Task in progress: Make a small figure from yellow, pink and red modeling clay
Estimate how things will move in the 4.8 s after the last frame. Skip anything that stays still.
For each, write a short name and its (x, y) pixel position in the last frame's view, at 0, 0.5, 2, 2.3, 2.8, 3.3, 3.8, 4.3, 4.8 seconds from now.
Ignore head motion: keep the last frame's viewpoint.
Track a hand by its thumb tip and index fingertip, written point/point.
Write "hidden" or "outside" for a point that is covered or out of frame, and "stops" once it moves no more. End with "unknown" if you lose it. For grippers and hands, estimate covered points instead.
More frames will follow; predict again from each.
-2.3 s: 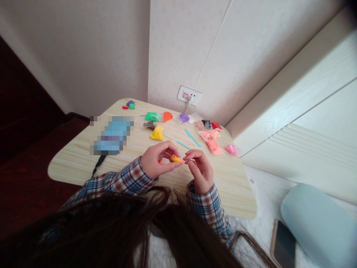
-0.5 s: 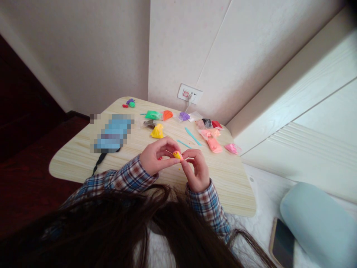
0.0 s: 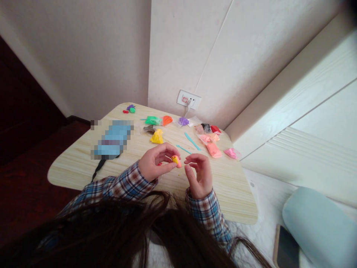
small yellow and pink clay figure: (176, 161) (172, 153) (171, 152) (172, 153) (173, 155) (175, 157) (174, 158) (172, 154) (168, 152)
left hand: (180, 167)/(178, 158) (176, 159)/(172, 150) (173, 157)/(170, 148) (174, 156)/(174, 149) (176, 159)/(177, 150) (177, 161)/(177, 152) (177, 162)/(176, 154) (174, 158)/(175, 152) (171, 154)/(173, 149)
right hand: (190, 166)/(193, 160) (187, 166)/(184, 164) (209, 173)/(206, 169) (199, 170)/(189, 172) (201, 169)/(197, 163) (191, 171)/(184, 164) (188, 171)/(179, 167) (188, 176)/(182, 165) (179, 173)/(168, 170)

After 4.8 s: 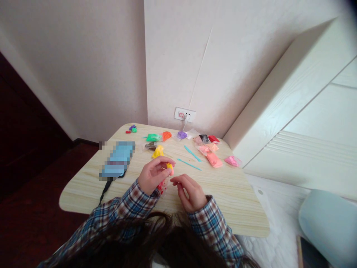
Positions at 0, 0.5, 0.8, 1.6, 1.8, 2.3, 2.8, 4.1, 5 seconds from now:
small yellow and pink clay figure: (170, 167) (163, 162) (164, 162) (161, 160) (162, 161) (163, 162) (169, 166) (178, 177) (181, 181)
left hand: (173, 169)/(174, 164) (168, 165)/(168, 160) (166, 165)/(162, 150) (164, 161)/(161, 156) (166, 163)/(163, 157) (167, 163)/(164, 158) (172, 169)/(172, 163) (182, 182)/(178, 174) (183, 185)/(181, 179)
right hand: (182, 188)/(172, 185) (197, 180)/(201, 165) (207, 183)/(212, 179) (202, 180)/(203, 179) (194, 178)/(191, 173) (199, 177)/(195, 173) (201, 178)/(193, 180) (182, 185)/(183, 178) (186, 186)/(185, 180)

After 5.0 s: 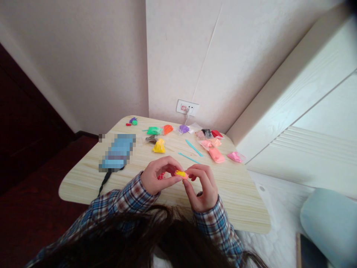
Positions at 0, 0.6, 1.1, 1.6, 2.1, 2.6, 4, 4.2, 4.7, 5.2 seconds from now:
small yellow and pink clay figure: (181, 174) (181, 173) (184, 172) (184, 168) (181, 168) (180, 165) (177, 180) (180, 181) (179, 184) (168, 164)
left hand: (183, 179)/(181, 172) (185, 179)/(181, 171) (132, 154)/(121, 137) (161, 152)/(164, 139) (187, 171)/(183, 166) (185, 169)/(180, 163) (177, 187)/(177, 177) (179, 180)/(180, 177) (182, 181)/(180, 180) (168, 165)/(170, 163)
right hand: (185, 180)/(185, 174) (186, 180)/(185, 173) (190, 176)/(186, 171) (189, 174)/(186, 169) (186, 175)/(183, 170) (186, 174)/(187, 170) (178, 188)/(177, 173) (179, 188)/(182, 175) (178, 187)/(180, 177) (205, 173)/(206, 166)

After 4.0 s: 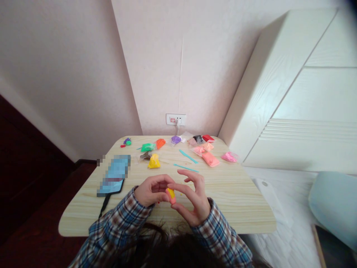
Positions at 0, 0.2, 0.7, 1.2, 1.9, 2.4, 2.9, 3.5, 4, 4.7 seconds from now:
small yellow and pink clay figure: (171, 195) (173, 195) (173, 198) (159, 181) (157, 169) (165, 176) (171, 182) (175, 185) (176, 186) (177, 189)
left hand: (170, 202)/(171, 191) (172, 195)/(174, 191) (174, 196)/(174, 194) (159, 182)/(162, 179) (155, 177)/(157, 163) (168, 184)/(167, 169) (174, 193)/(175, 176) (178, 196)/(179, 179) (178, 198)/(180, 181) (179, 200)/(183, 185)
right hand: (173, 203)/(170, 188) (174, 202)/(174, 188) (173, 201)/(173, 191) (198, 182)/(197, 175) (198, 181)/(194, 181) (193, 180)/(194, 181) (191, 178)/(191, 178) (181, 187)/(181, 187) (180, 190)/(181, 189) (178, 192)/(184, 189)

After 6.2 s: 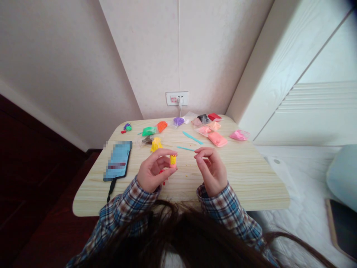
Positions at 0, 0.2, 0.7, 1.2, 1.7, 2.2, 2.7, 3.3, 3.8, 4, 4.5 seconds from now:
small yellow and pink clay figure: (173, 161) (167, 155) (159, 150) (158, 151) (165, 154) (157, 152) (169, 163) (171, 168) stops
left hand: (177, 170)/(176, 155) (170, 163)/(168, 149) (163, 156)/(158, 144) (162, 157)/(157, 144) (165, 159)/(163, 147) (161, 157)/(153, 150) (172, 168)/(168, 160) (173, 172)/(171, 165) stops
right hand: (198, 159)/(197, 159) (194, 162)/(191, 159) (178, 168)/(167, 166) (170, 161)/(167, 161) (176, 159)/(175, 159) (173, 161)/(170, 163) (182, 164)/(182, 165) (179, 168)/(178, 168) stops

